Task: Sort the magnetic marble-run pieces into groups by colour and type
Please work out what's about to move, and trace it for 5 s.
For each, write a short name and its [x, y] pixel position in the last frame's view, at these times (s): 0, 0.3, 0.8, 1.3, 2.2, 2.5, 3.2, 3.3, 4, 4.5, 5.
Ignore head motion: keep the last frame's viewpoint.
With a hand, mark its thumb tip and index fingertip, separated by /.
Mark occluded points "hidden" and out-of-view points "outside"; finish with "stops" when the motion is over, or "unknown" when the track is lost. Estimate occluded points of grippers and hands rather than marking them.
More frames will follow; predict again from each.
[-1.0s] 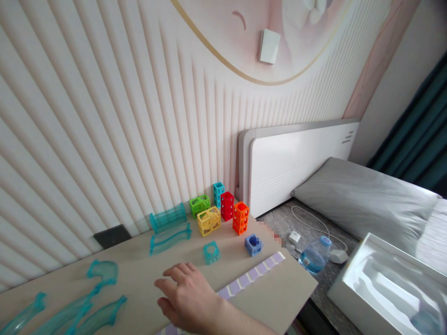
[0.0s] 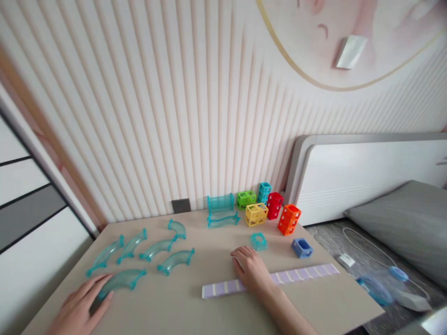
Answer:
teal wavy track piece: [223, 221] [223, 221] [217, 220] [172, 249] [195, 227] [201, 230] stops
teal wavy track piece: hidden hidden hidden [160, 248] [126, 227] [134, 223] [129, 227] stops
teal straight track piece: [221, 202] [221, 202] [221, 202] [221, 202] [221, 202] [218, 203] [219, 206] [218, 206] [215, 212] [189, 217] [166, 222]
left hand: [111, 290]/[115, 277] [116, 285]/[121, 271] [115, 280]/[119, 267] [164, 262]/[161, 231] [118, 229]/[114, 229] [122, 230]/[118, 227] [151, 252]/[159, 246] [154, 253]/[161, 249] [157, 255]/[165, 252] [160, 257]/[167, 253] [160, 252]/[165, 244]
right hand: [235, 257]/[230, 258] [234, 245]/[231, 246] [223, 224]/[217, 213] [175, 254]/[170, 240] [193, 231]/[195, 224] [212, 207]/[212, 199] [219, 210]/[216, 203] [219, 211]/[215, 203] [218, 217]/[215, 211] [195, 219]/[191, 211] [176, 223]/[169, 218]

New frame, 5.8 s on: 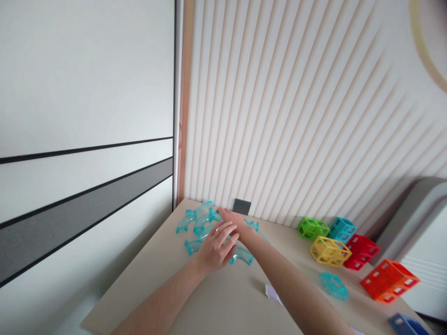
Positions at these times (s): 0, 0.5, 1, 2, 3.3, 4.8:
teal straight track piece: [212, 220] [209, 232] [213, 232] stops
yellow magnetic cube: [323, 250] [323, 250] [323, 250] [292, 235] [240, 248] [195, 216]
yellow magnetic cube: [339, 253] [339, 253] [339, 253] [309, 238] [257, 261] [232, 277]
left hand: [234, 245]/[240, 235] [232, 242]/[234, 239] [234, 248]/[238, 245] [248, 247]/[249, 242] [236, 252]/[241, 236] [197, 218]/[193, 209]
right hand: [221, 221]/[216, 214] [226, 217]/[224, 199] [233, 251]/[226, 220] [300, 231]/[304, 228] [260, 260]/[260, 241] [241, 280]/[228, 263]

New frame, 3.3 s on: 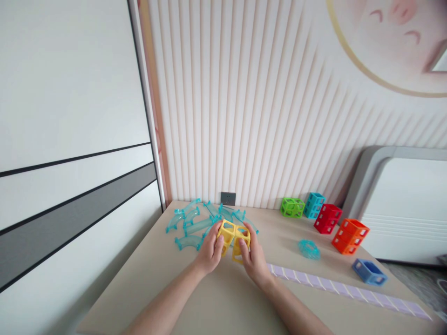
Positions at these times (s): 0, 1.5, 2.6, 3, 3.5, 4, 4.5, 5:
yellow magnetic cube: [226, 234] [183, 213] [183, 219] stops
yellow magnetic cube: [241, 241] [220, 260] stops
yellow magnetic frame piece: hidden hidden hidden hidden [242, 238] [236, 210] [231, 214] [233, 215]
left hand: [221, 236]/[224, 222] [184, 214]/[180, 207] [182, 221]/[177, 215] [180, 224]/[177, 213] [179, 226]/[177, 212] [178, 224]/[175, 212] stops
right hand: [242, 239]/[242, 224] [227, 260]/[214, 247] [227, 261]/[215, 255] [232, 257]/[221, 251] [240, 248]/[230, 238] [236, 220]/[226, 217] [229, 221]/[222, 219] [233, 218]/[227, 214]

